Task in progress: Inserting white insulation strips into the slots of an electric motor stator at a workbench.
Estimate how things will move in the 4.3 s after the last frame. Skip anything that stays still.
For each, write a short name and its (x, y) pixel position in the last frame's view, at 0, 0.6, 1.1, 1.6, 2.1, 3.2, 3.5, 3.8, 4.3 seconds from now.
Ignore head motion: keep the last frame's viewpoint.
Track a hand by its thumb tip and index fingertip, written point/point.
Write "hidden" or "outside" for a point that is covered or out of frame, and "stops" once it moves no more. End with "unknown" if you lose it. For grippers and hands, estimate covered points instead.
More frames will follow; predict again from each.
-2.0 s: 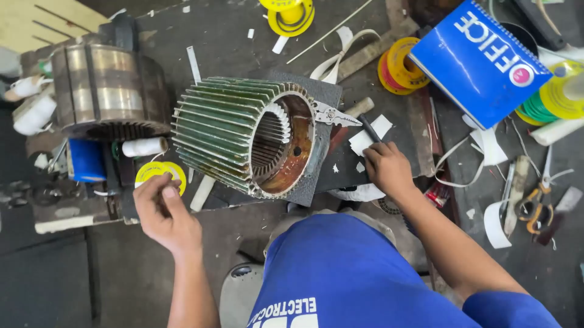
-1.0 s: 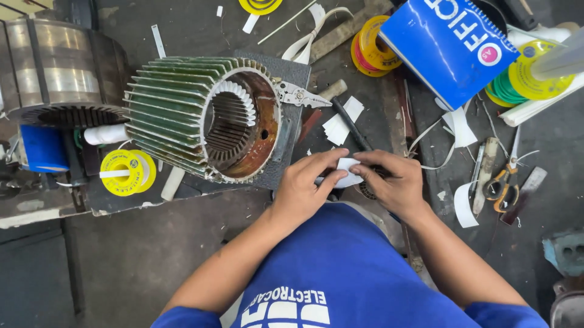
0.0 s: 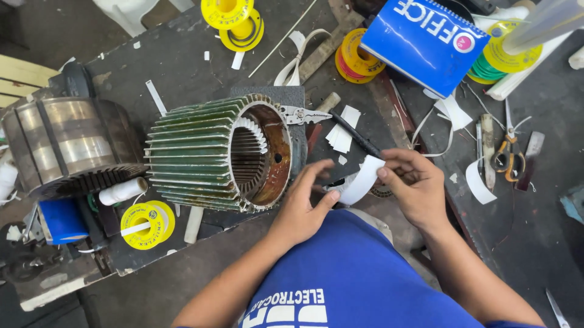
white insulation strip: (361, 180) (360, 179) (359, 191) (343, 179) (348, 227) (303, 222) (280, 225) (277, 228) (340, 193)
left hand: (336, 191)/(331, 162) (357, 186)/(354, 189) (338, 187)/(343, 182) (309, 182)/(310, 170) (325, 231)/(326, 235) (272, 231)/(274, 225) (240, 220)/(235, 218) (241, 220)/(235, 221) (204, 210)/(198, 213)
right hand: (379, 171)/(383, 154) (365, 189)/(361, 188) (349, 186)/(350, 182) (320, 192)/(316, 172) (334, 247)/(317, 226) (273, 235)/(269, 224) (252, 214)/(256, 213) (256, 214)/(261, 213) (326, 179)/(332, 183)

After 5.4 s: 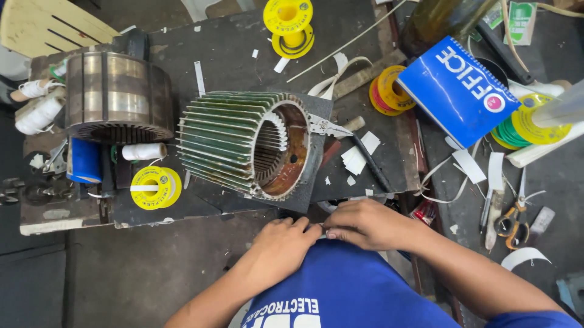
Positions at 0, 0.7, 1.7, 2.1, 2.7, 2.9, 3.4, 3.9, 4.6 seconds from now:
white insulation strip: hidden (364, 237) (350, 240) (336, 235) (323, 229) (322, 227) (324, 224) (351, 230) (332, 193)
flat gray metal bar: hidden (346, 238) (341, 241) hidden hidden hidden hidden (262, 231) (199, 196)
left hand: (306, 241)/(315, 231) (333, 243)/(333, 241) (341, 245)/(332, 242) (332, 241)/(323, 236) (313, 233)/(309, 232) (312, 224)/(306, 232) (316, 226)/(309, 229) (245, 240)/(245, 237) (218, 204)/(223, 206)
right hand: (328, 238)/(326, 231) (364, 245)/(356, 234) (357, 246)/(355, 239) (341, 240)/(346, 241) (325, 236)/(336, 229) (324, 229)/(329, 226) (326, 228)/(335, 226) (337, 211)/(351, 209) (325, 192)/(321, 183)

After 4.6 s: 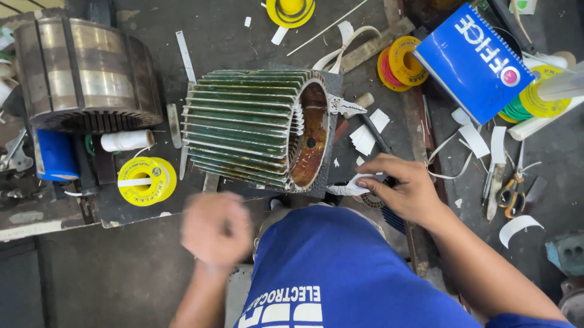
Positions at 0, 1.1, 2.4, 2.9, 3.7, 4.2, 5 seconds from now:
white insulation strip: (365, 180) (367, 190) hidden hidden hidden (317, 140) (307, 140)
left hand: (238, 200)/(244, 202) (285, 180)/(290, 173) (241, 116)/(244, 94) (240, 118)/(246, 95) (237, 118)/(244, 94) (235, 116)/(244, 93) (230, 110)/(242, 88)
right hand: (356, 180)/(352, 171) (357, 196)/(361, 191) (292, 137)/(297, 135) (303, 148)/(305, 141) (307, 147)/(304, 141) (328, 142)/(330, 136) (321, 147)/(318, 129)

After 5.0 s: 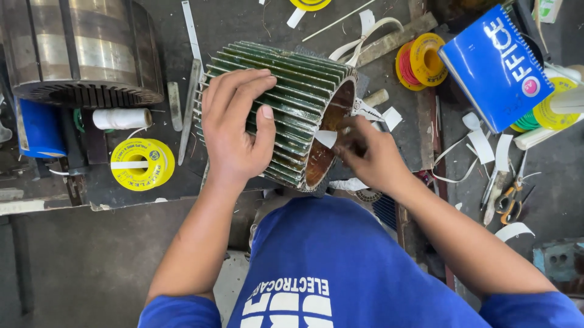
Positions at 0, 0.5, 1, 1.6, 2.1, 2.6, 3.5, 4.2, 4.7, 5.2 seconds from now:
green finned motor stator: (277, 116) (288, 113) (280, 105) (280, 101) (280, 101) (277, 117) (310, 140) (306, 135) (298, 139) (276, 113)
white insulation strip: (326, 138) (317, 138) (313, 137) (309, 135) hidden hidden hidden hidden hidden hidden
left hand: (264, 105)/(277, 82) (261, 98)/(279, 78) (272, 152)/(278, 141) (335, 167)/(305, 143) (337, 166)/(306, 142) (196, 158)/(179, 132) (269, 172)/(274, 159) (292, 160)/(298, 142) (255, 141)/(261, 125) (166, 142)/(174, 120)
right hand: (340, 147)/(339, 127) (323, 150)/(332, 151) (327, 145)/(331, 139) (322, 141)/(320, 136) (322, 136)/(327, 132) (337, 110)/(332, 107) (390, 103)/(386, 90) (345, 94)/(354, 100) (386, 155)/(371, 144) (372, 150)/(370, 136)

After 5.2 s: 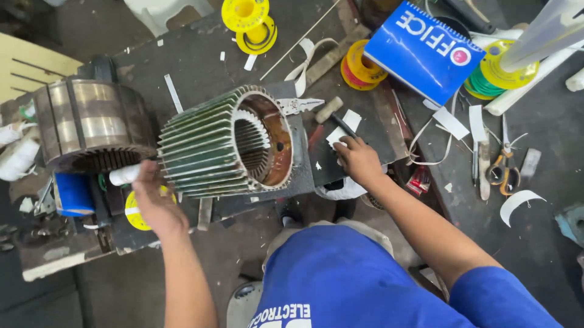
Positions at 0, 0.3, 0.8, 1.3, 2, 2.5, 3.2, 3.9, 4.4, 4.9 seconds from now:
white insulation strip: (338, 138) (337, 141) (365, 171) (377, 187) (344, 187) (315, 193) (361, 184) (352, 194) (346, 195) (353, 219)
left hand: (141, 184)/(149, 167) (188, 180)/(165, 154) (347, 207)/(339, 179) (375, 187)/(372, 172) (316, 197)/(320, 194) (320, 195)/(320, 180) (351, 169)/(352, 174) (348, 188)/(345, 175) (332, 195)/(333, 191) (337, 216)/(350, 215)
right hand: (342, 159)/(337, 147) (346, 151)/(342, 145) (366, 161)/(360, 149) (379, 183)/(377, 176) (372, 176)/(372, 174) (326, 189)/(325, 182) (365, 191)/(361, 173) (357, 184)/(352, 177) (337, 203)/(333, 188) (343, 235)/(337, 212)

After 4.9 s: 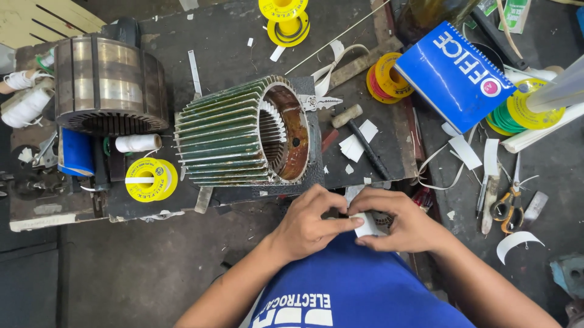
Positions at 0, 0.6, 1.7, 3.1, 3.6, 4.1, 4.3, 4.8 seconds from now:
white insulation strip: (366, 225) (365, 224) (347, 192) hidden hidden hidden hidden (288, 147)
left hand: (349, 220)/(362, 221) (350, 229)/(347, 231) (232, 133)/(227, 105) (223, 130)/(223, 107) stops
right hand: (353, 239)/(349, 216) (350, 238)/(347, 224) (342, 194)/(345, 190) (292, 157)/(290, 151) (293, 157)/(297, 151) (288, 156)/(290, 151) (285, 159)/(285, 147) (296, 144)/(298, 147)

